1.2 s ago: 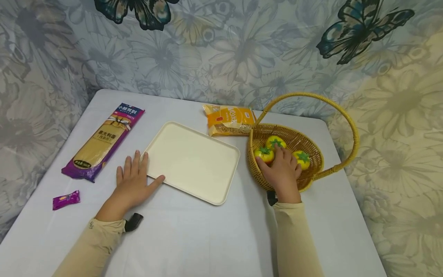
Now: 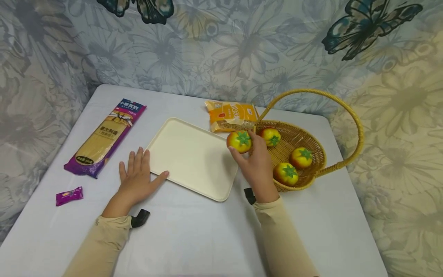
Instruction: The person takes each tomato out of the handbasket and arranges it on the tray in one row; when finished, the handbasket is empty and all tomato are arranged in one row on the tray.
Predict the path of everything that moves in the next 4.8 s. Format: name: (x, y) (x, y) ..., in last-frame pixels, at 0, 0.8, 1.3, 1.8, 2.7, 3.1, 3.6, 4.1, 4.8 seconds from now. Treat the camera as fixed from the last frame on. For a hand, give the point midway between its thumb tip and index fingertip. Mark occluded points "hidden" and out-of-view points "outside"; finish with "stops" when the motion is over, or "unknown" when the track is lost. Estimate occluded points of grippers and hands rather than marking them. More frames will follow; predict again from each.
yellow-red tomato: (239, 142) (227, 151) stops
yellow-red tomato: (286, 175) (286, 175) (286, 175) (286, 175) (285, 172) (283, 169) (276, 164) (279, 162) (246, 135)
right hand: (247, 140) (235, 148) (238, 151) (269, 147) (296, 162) (290, 163) (279, 158) (282, 156) (246, 127)

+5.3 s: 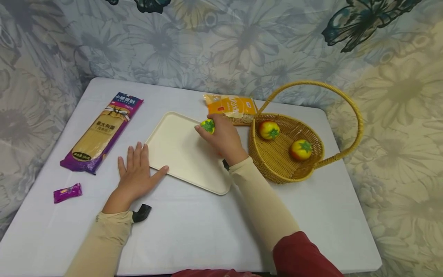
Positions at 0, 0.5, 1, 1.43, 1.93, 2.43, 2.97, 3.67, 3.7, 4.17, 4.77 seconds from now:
yellow-red tomato: (208, 128) (206, 135) (210, 137) (210, 138) stops
yellow-red tomato: (269, 130) (269, 130) (269, 130) (269, 130) (269, 130) (269, 130) (270, 129) (272, 126) (273, 125) (256, 118) (189, 120)
right hand: (208, 122) (209, 129) (215, 130) (216, 127) (255, 115) (283, 113) (271, 125) (271, 123) (272, 122) (251, 113) (189, 118)

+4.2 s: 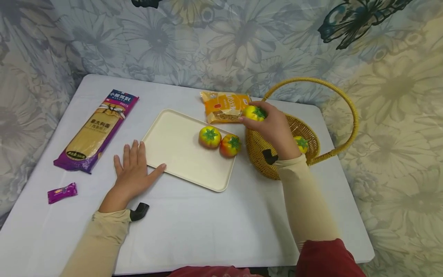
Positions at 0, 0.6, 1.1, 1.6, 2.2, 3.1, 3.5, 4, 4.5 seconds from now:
yellow-red tomato: (254, 115) (186, 118) (186, 125) stops
right hand: (249, 111) (186, 115) (186, 123) (201, 112) (283, 120) (305, 135) (300, 137) stops

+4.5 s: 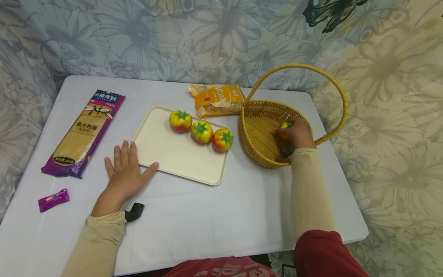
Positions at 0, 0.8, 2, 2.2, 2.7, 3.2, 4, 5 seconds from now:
yellow-red tomato: (287, 129) (285, 123) (258, 111) (252, 104) (230, 100) (173, 102) (153, 113) (157, 115)
right hand: (288, 126) (287, 118) (258, 105) (253, 100) (230, 95) (173, 98) (153, 110) unknown

